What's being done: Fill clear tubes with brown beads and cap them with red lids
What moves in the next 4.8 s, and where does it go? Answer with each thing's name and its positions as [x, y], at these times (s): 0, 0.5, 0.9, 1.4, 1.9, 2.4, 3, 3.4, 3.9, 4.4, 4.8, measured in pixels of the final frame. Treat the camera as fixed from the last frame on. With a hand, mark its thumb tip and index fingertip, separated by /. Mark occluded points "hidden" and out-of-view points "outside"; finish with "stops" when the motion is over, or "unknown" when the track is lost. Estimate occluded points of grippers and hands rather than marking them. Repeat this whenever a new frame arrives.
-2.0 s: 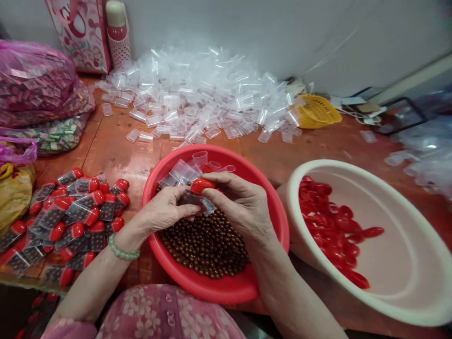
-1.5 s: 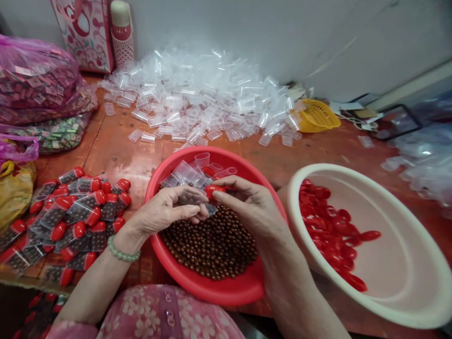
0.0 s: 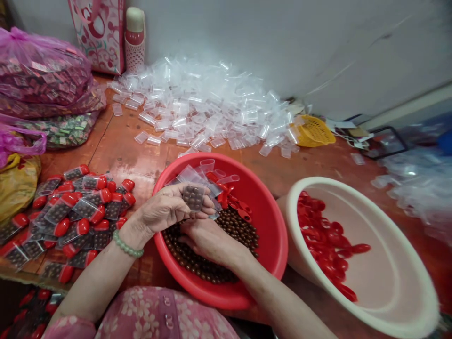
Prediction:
clear plastic tube: [194, 197] [195, 192] [192, 194] [193, 195] [189, 195] [192, 196] [193, 199] [194, 199] [193, 200] [197, 205] [194, 205]
red lid: hidden hidden hidden [225, 183] [198, 189] [197, 187] [197, 193] [199, 191] [197, 193] [199, 199] [195, 199]
left hand: [190, 215]/[208, 194] [199, 203]/[206, 194] [201, 208]/[205, 200] [207, 207]/[207, 198] [210, 203]/[211, 198] [207, 209]/[207, 203] [206, 211]/[206, 208] [203, 213]/[208, 207] [205, 214]/[203, 211] [206, 219]/[205, 216] [204, 219]/[204, 216]
right hand: [184, 236]/[185, 238] [214, 183]/[208, 182] [198, 188]/[190, 188] [217, 170]/[212, 181] [202, 188]/[192, 174] [202, 185]/[200, 179] [201, 193]/[197, 189] [199, 197]/[199, 189] [198, 196]/[201, 191] [201, 202]/[203, 196] [199, 201]/[199, 197]

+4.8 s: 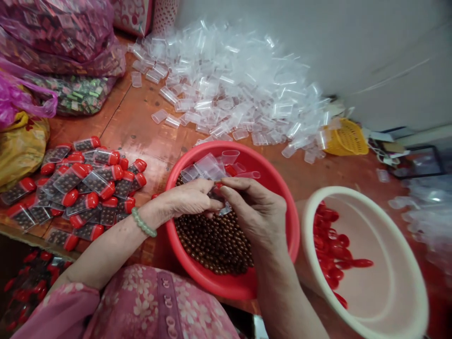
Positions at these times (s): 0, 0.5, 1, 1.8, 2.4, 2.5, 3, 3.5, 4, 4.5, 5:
clear plastic tube: [214, 194] [215, 188] [213, 186] [213, 183] [212, 188] [212, 188] [214, 190] [216, 191] [213, 190] [212, 186] [213, 186]
red lid: [218, 187] [222, 179] [221, 180] [221, 176] [221, 181] [221, 181] [223, 186] [223, 187] [221, 184] [221, 180] [222, 181]
left hand: [223, 210]/[224, 207] [226, 205]/[227, 200] [225, 201]/[228, 198] [228, 196]/[225, 194] [224, 203]/[220, 201] [221, 203]/[217, 202] [219, 206]/[214, 205] [221, 207]/[214, 205] [222, 206]/[216, 205] [222, 203]/[217, 199] [219, 202]/[220, 199]
right hand: [222, 190]/[223, 186] [225, 181]/[227, 178] [225, 180]/[226, 175] [225, 179]/[228, 171] [222, 186]/[225, 181] [222, 187]/[225, 183] [224, 191]/[228, 187] [223, 194]/[225, 189] [223, 192]/[224, 187] [222, 180]/[225, 180] [223, 184]/[226, 181]

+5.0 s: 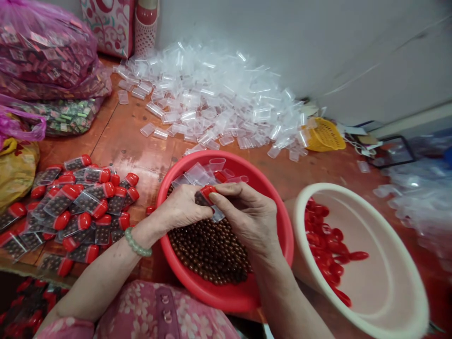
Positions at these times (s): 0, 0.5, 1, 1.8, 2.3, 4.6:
clear plastic tube: [202, 198] [203, 199] [202, 201] [202, 202] [202, 198] [176, 202]
red lid: [208, 193] [208, 195] [206, 194] [209, 195] [210, 195] [183, 195]
left hand: [209, 213]/[209, 211] [209, 214]/[204, 212] [210, 212]/[207, 213] [210, 218]/[210, 217] [214, 214]/[212, 211] [179, 183]/[183, 205]
right hand: [210, 196]/[212, 193] [210, 198]/[211, 192] [205, 196]/[200, 190] [203, 194]/[199, 199] [197, 204]/[201, 170] [181, 218]/[193, 181]

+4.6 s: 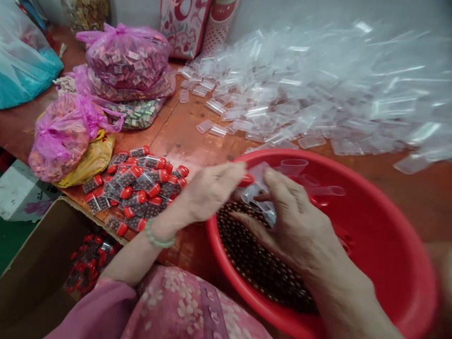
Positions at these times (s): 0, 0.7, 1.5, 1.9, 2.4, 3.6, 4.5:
clear plastic tube: hidden [283, 208] [323, 242] [288, 243] hidden [300, 225] [281, 211]
left hand: [245, 166]/[244, 190] [211, 186]/[211, 178] [329, 237]/[300, 239] [282, 205]/[279, 193] [282, 199]/[284, 194] [310, 238]/[307, 229] [297, 226]/[297, 216]
right hand: [236, 207]/[262, 166] [275, 223]/[287, 217] [341, 286]/[320, 227] [288, 245]/[282, 239] [246, 237]/[232, 228] [356, 232]/[342, 214] [346, 233]/[336, 232]

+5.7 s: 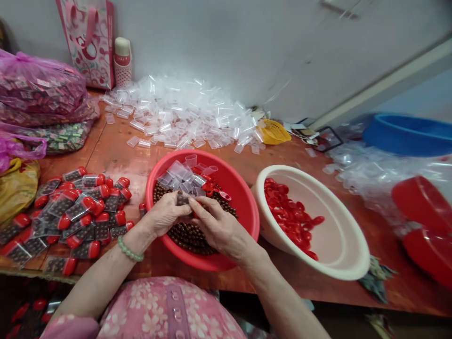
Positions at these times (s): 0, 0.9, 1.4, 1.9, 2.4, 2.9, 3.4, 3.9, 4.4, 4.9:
clear plastic tube: [182, 200] [201, 207] [201, 207] [198, 207] [200, 208] [195, 209] [194, 208] [193, 218] hidden hidden
red lid: hidden [211, 200] [205, 199] [204, 197] [200, 196] [198, 196] [196, 196] [192, 206] hidden hidden
left hand: [204, 209]/[196, 206] [214, 211]/[208, 213] [216, 213]/[209, 216] [210, 221]/[209, 210] [203, 210]/[208, 210] [207, 210]/[210, 210] [206, 207]/[210, 208] [188, 199]/[191, 210] [148, 199]/[155, 207] [151, 185]/[153, 183]
right hand: [195, 219]/[187, 199] [209, 203]/[208, 195] [206, 201]/[201, 194] [206, 198]/[204, 191] [199, 196]/[200, 196] [183, 223]/[195, 190] [185, 216]/[195, 193] [183, 222]/[187, 197] [184, 216]/[184, 193] [208, 193]/[202, 188]

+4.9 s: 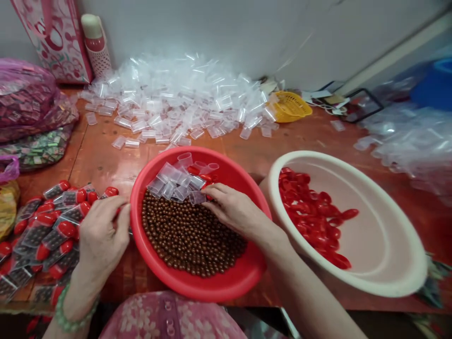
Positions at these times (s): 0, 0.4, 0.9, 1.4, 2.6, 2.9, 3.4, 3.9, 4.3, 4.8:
clear plastic tube: hidden [198, 189] [194, 201] [188, 220] [178, 213] [167, 205] [171, 211] [171, 207] [175, 212] [178, 211]
red lid: hidden hidden hidden hidden [200, 200] [187, 205] [190, 216] [203, 195] [185, 199] [185, 198]
red lid: hidden hidden hidden hidden [215, 205] [205, 208] [200, 211] [196, 215] stops
left hand: [128, 208]/[131, 204] [170, 194]/[172, 199] [171, 192]/[175, 197] [188, 238]/[197, 209] [187, 215]/[190, 214] [187, 210]/[181, 201] [190, 218]/[190, 213] [180, 217]/[188, 203] [192, 225]/[199, 211] [192, 221]/[200, 210]
right hand: [204, 201]/[198, 196] [199, 206]/[195, 204] [174, 237]/[164, 225] [192, 230]/[180, 216] [212, 209]/[211, 201] [203, 210]/[201, 205] [189, 222]/[179, 205] [200, 199]/[206, 191] [186, 202]/[189, 195] [186, 200]/[190, 194]

